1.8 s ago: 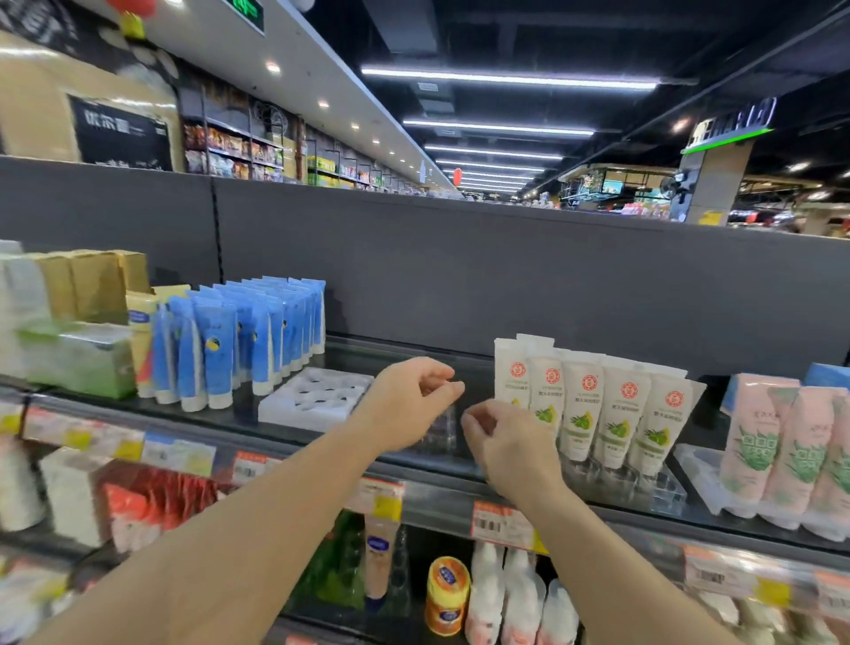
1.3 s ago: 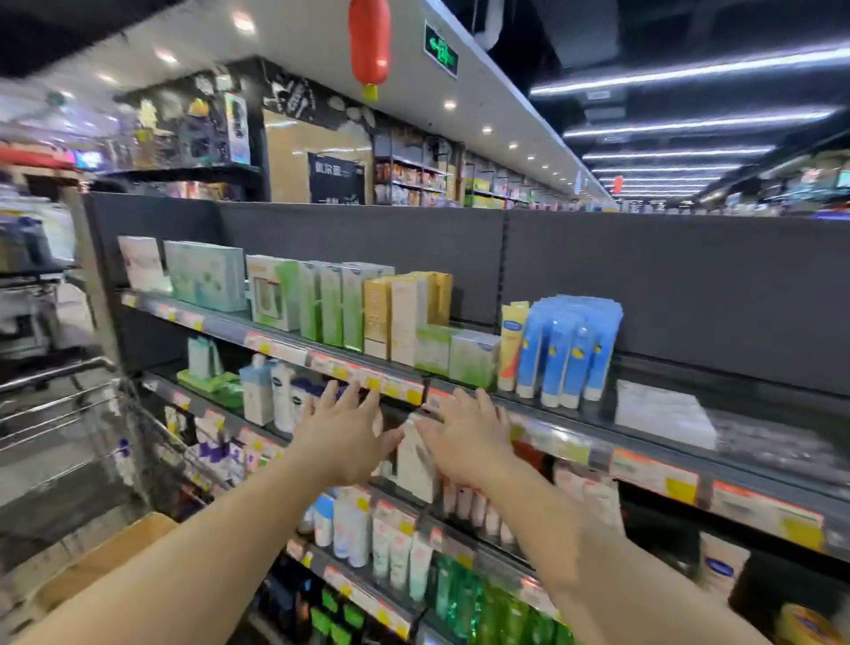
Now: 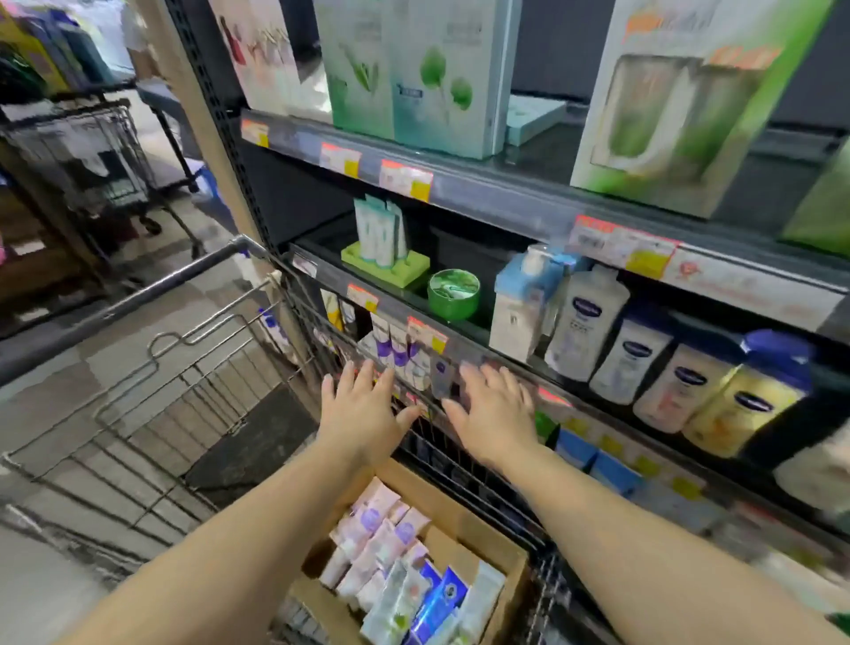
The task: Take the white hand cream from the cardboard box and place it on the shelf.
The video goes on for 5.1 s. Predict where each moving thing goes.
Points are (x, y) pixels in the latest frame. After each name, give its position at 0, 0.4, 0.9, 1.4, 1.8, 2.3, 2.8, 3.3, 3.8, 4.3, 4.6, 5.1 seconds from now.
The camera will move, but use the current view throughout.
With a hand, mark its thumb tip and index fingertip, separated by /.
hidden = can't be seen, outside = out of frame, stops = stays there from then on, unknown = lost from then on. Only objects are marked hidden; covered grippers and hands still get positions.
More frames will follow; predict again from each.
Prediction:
white hand cream tube: (402, 605) (402, 605) (405, 599) (428, 530) (453, 559) (448, 517) (739, 581) hidden hidden hidden hidden hidden
white hand cream tube: (382, 605) (382, 605) (382, 605) (382, 605) (397, 597) (424, 508) (646, 483) hidden hidden hidden hidden hidden
left hand: (417, 398)/(390, 357) (412, 508)/(403, 477) (411, 592)/(400, 597) (429, 527)/(421, 529) (392, 610)/(380, 597) (422, 528)/(416, 523) (657, 474)/(666, 507) unknown
right hand: (446, 393)/(462, 360) (454, 497)/(475, 479) (444, 566)/(459, 546) (418, 557)/(432, 553) (438, 587)/(447, 579) (435, 538)/(448, 536) (679, 575)/(695, 581) unknown

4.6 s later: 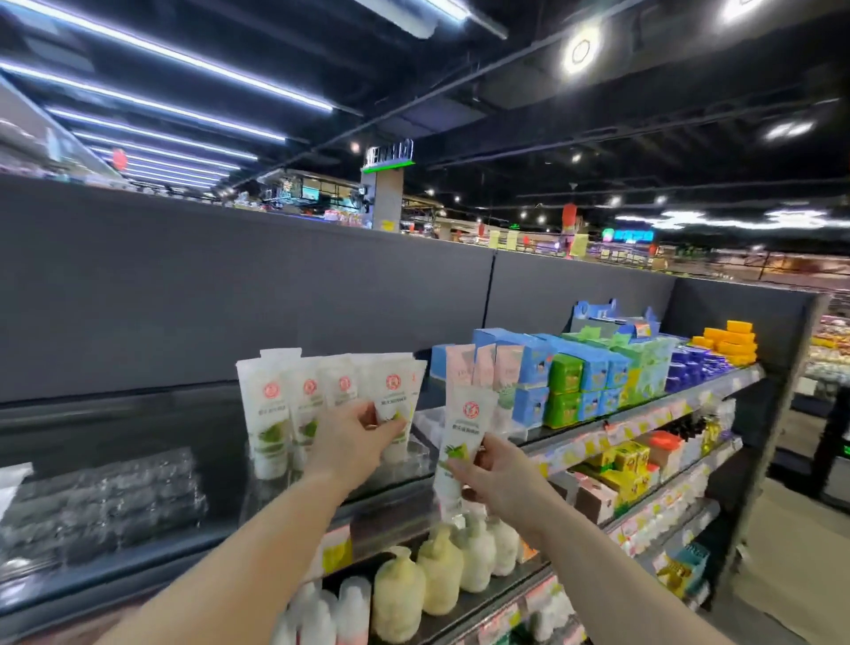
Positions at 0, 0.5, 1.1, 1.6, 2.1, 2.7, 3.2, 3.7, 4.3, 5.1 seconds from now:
white hand cream tube: (462, 442) (474, 419) (448, 405) (389, 400) (395, 408) (403, 414) (406, 420) hidden hidden hidden
white hand cream tube: (392, 406) (388, 391) (408, 401) (426, 409) (426, 409) (426, 409) (426, 409) hidden hidden hidden
left hand: (402, 416)/(401, 415) (419, 421)/(418, 406) (430, 435)/(436, 421) (380, 433)/(380, 413) (386, 442)/(379, 424) (393, 425)/(382, 412) (210, 503)/(189, 490) unknown
right hand: (446, 459)/(446, 445) (451, 443)/(443, 423) (419, 426)/(412, 408) (425, 417)/(421, 408) (433, 428)/(430, 416) (432, 428)/(430, 419) (262, 490)/(256, 474) unknown

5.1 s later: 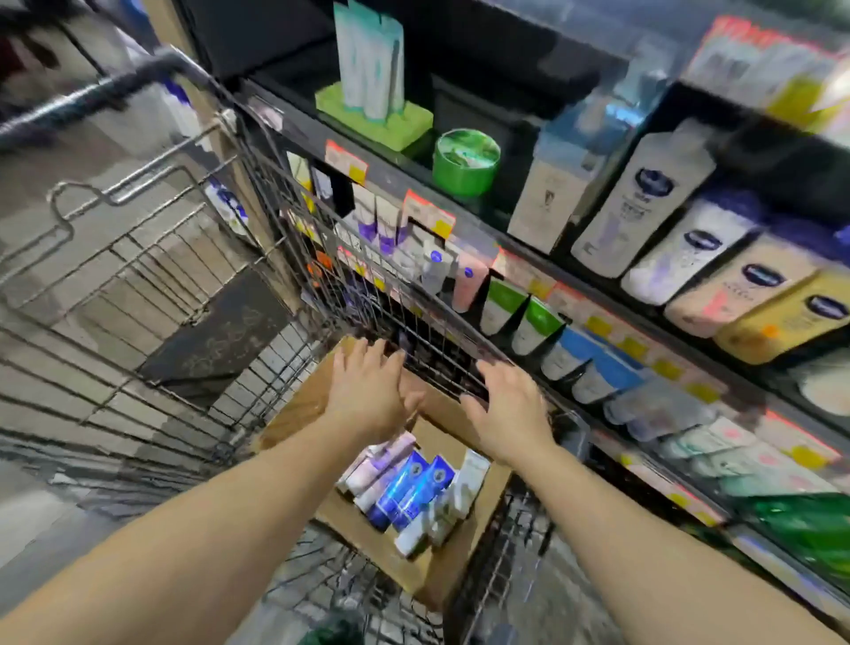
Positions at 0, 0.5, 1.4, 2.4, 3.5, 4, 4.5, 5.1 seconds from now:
white hand cream tube: (420, 529) (420, 529) (445, 516) (453, 425) (511, 380) outside hidden hidden
white hand cream tube: (449, 513) (449, 513) (449, 513) (449, 513) (455, 369) outside hidden hidden
left hand: (425, 389)/(403, 347) (459, 481)/(444, 463) (468, 500)/(444, 499) (431, 471)/(432, 480) (455, 367)/(462, 372) outside unknown
right hand: (464, 392)/(479, 360) (474, 443)/(476, 420) (486, 445)/(483, 422) (439, 429)/(445, 431) (492, 374)/(503, 375) outside unknown

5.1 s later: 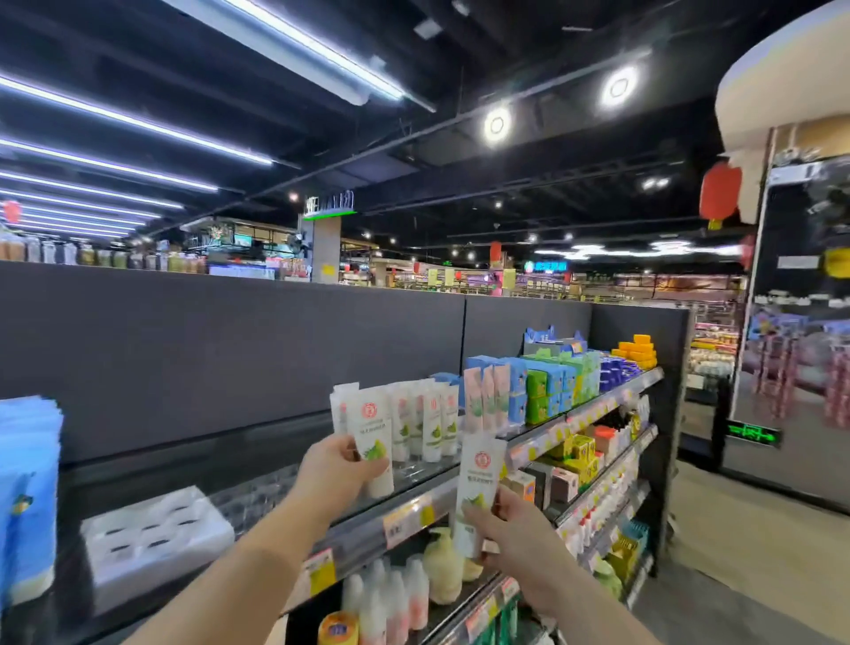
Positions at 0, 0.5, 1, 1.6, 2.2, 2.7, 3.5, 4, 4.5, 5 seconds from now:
white hand cream tube: (477, 495) (467, 427) (471, 421) (469, 427) (432, 418) (409, 419) (408, 424) (415, 423) (421, 428) hidden
white hand cream tube: (372, 442) (413, 416) (404, 421) (412, 425) (424, 419) (424, 419) (424, 419) (424, 419) (424, 419) hidden
left hand: (385, 460)/(379, 443) (422, 429)/(419, 425) (414, 435)/(406, 426) (420, 440)/(416, 426) (415, 449)/(414, 435) (398, 445)/(389, 431) (400, 453)/(389, 440) (403, 454)/(388, 438) (285, 513)/(248, 510) unknown
right hand: (461, 509)/(460, 501) (456, 438)/(452, 433) (454, 443)/(443, 433) (451, 446)/(441, 434) (416, 429)/(409, 422) (427, 458)/(426, 469) (424, 459)/(423, 469) (421, 458)/(425, 471) (303, 519)/(286, 513) unknown

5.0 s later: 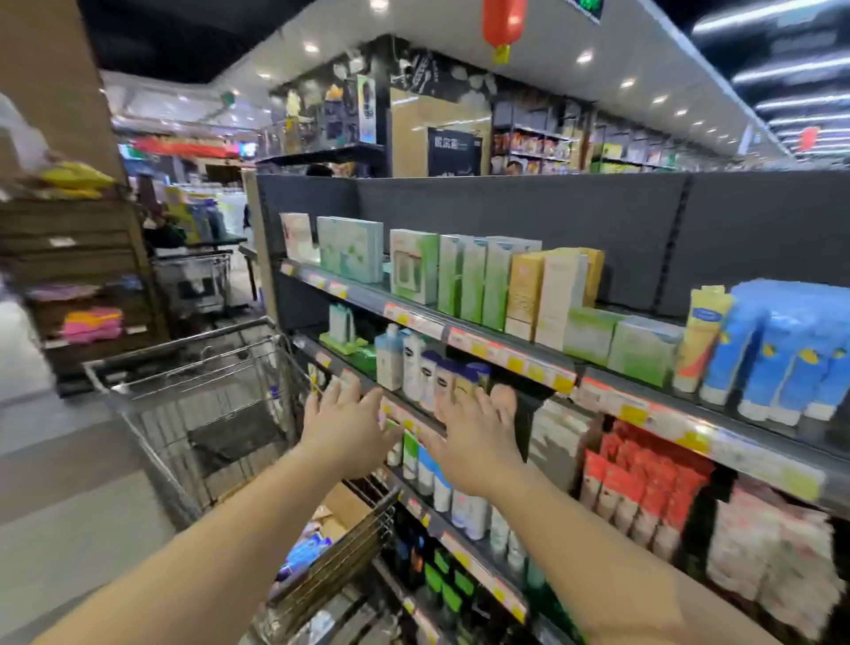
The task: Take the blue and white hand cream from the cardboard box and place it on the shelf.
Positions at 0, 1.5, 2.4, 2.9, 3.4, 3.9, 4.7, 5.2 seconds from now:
white hand cream tube: hidden (308, 530) (321, 537) (332, 490) (329, 509) (334, 449) (596, 464) outside
blue hand cream tube: hidden (275, 430) (275, 430) (275, 430) (287, 463) (279, 378) (487, 383) outside
left hand: (405, 416)/(381, 381) (302, 524)/(304, 519) (311, 550)/(315, 546) (306, 522)/(307, 519) (294, 564)/(293, 560) (301, 474)/(295, 468) (544, 436)/(549, 432) outside
right hand: (420, 422)/(437, 390) (317, 477)/(334, 476) (319, 507)/(331, 500) (321, 496)/(327, 497) (319, 511)/(327, 514) (323, 454)/(330, 454) (570, 470)/(575, 470) outside

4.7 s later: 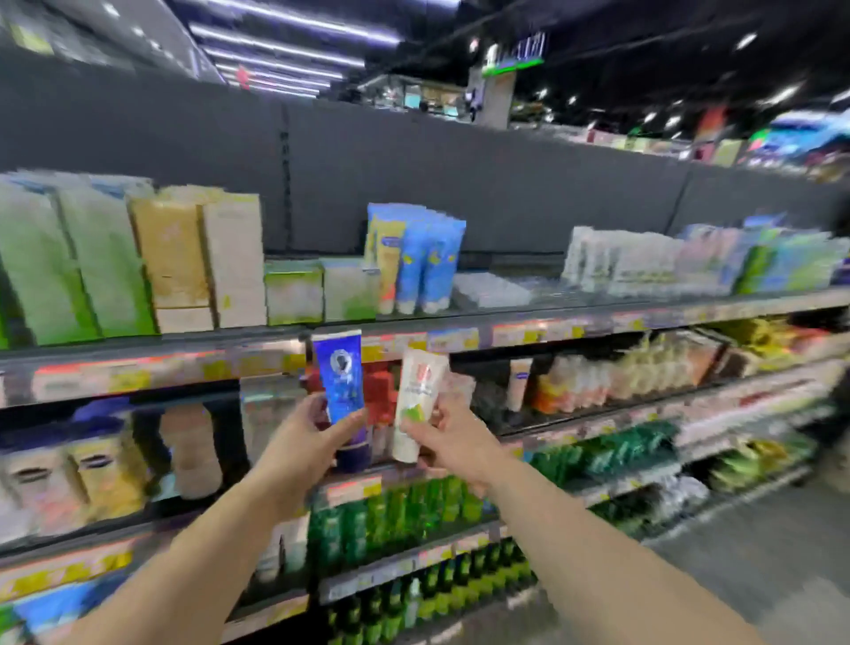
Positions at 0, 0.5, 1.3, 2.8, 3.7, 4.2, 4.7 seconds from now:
white hand cream tube: (416, 404) (675, 371) (639, 268) (613, 269) stops
blue hand cream tube: (344, 399) (643, 315) (630, 246) (632, 246) (628, 244) (625, 243) (609, 238)
left hand: (363, 414)/(357, 407) (623, 356)/(609, 341) (625, 268)/(613, 260) (618, 269)/(610, 262) (609, 266)/(601, 259) (608, 265)/(595, 260) (597, 260)/(580, 251)
right hand: (401, 427)/(405, 423) (661, 381)/(658, 374) (631, 281)/(643, 279) (618, 284)/(629, 268) (621, 231)/(613, 231) (617, 239)/(616, 240) (620, 231)/(615, 230)

